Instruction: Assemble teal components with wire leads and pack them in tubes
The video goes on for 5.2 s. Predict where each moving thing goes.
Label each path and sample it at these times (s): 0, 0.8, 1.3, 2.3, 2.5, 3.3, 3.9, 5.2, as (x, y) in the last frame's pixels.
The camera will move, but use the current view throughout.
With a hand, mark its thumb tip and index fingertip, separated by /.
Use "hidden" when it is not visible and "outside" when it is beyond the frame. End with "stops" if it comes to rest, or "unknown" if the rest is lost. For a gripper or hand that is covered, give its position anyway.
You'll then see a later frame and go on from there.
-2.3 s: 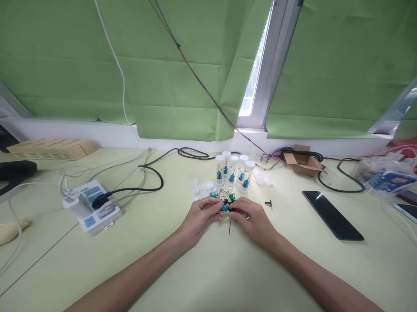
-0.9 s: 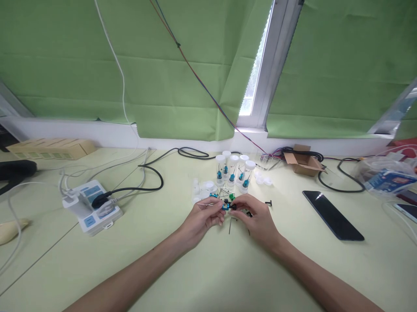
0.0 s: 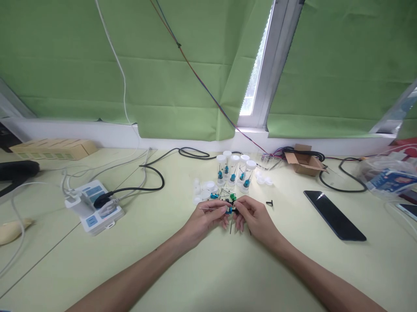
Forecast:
right hand: (236, 202)/(234, 210) (233, 207)/(233, 210) (237, 200)/(239, 223) (232, 208)/(231, 212) (231, 211)/(231, 209) stops

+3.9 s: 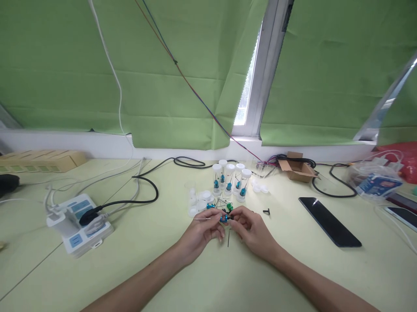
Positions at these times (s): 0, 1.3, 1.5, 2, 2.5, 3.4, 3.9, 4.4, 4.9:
right hand: (230, 220)/(229, 220) (230, 222)/(229, 218) (230, 220)/(231, 226) (230, 223)/(229, 216) (232, 215)/(236, 234) (231, 217)/(235, 233) (230, 220)/(232, 231) (230, 223)/(230, 221) (230, 222)/(230, 222)

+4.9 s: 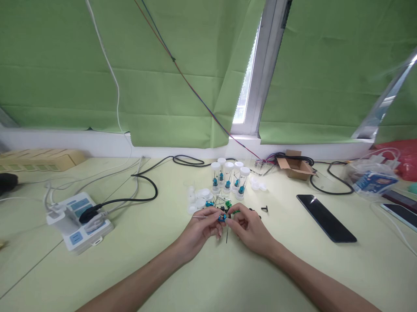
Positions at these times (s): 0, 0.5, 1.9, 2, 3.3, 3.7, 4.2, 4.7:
right hand: (228, 219)/(228, 219) (231, 214)/(236, 231) (230, 216)/(234, 231) (228, 219)/(229, 222) (229, 218)/(235, 231) (227, 223)/(228, 221) (229, 217)/(233, 231) (227, 222)/(228, 224)

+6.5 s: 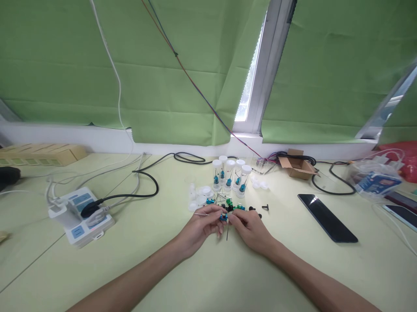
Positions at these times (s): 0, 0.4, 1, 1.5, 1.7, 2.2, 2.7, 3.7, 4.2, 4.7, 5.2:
right hand: (229, 215)/(236, 229) (227, 222)/(228, 219) (227, 222)/(228, 219) (228, 216)/(230, 220) (228, 221)/(229, 218) (227, 221)/(228, 219) (228, 218)/(229, 221) (228, 219)/(229, 224) (226, 221)/(228, 218) (228, 216)/(233, 231) (228, 218)/(231, 230)

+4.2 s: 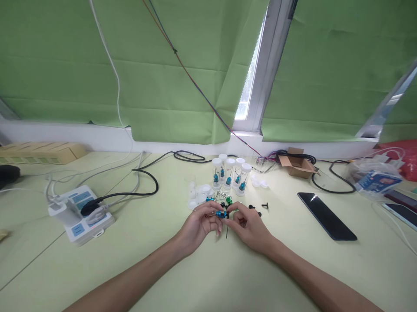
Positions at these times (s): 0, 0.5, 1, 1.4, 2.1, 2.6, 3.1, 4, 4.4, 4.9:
right hand: (226, 220)/(228, 216) (228, 214)/(232, 229) (227, 216)/(231, 228) (225, 221)/(225, 220) (225, 222)/(227, 222) (223, 223)/(226, 218) (227, 216)/(236, 230) (223, 224)/(227, 219) (225, 219)/(231, 228) (226, 218)/(235, 230)

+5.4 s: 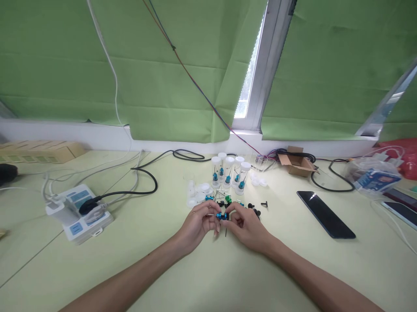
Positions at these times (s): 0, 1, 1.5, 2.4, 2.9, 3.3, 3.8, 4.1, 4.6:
teal component with wire lead: (220, 216) (219, 216) (219, 216) (222, 217) (224, 218) (227, 216) (227, 209) (230, 205) (231, 204)
small black thumb screw: (226, 217) (226, 216) (226, 216) (226, 217) (229, 218) (231, 216) (232, 211) (235, 207) (236, 206)
left hand: (217, 212)/(219, 212) (217, 212)/(219, 212) (218, 213)/(220, 213) (223, 210)/(221, 214) (225, 210)/(224, 211) (224, 214)/(222, 204) (195, 194)/(189, 187) (196, 189)/(185, 179) (195, 188)/(190, 185)
right hand: (223, 222)/(227, 219) (225, 220)/(231, 225) (225, 220)/(231, 226) (223, 221)/(228, 226) (223, 222)/(221, 219) (225, 219)/(223, 217) (227, 212)/(226, 212) (231, 208)/(229, 208) (232, 205)/(227, 203)

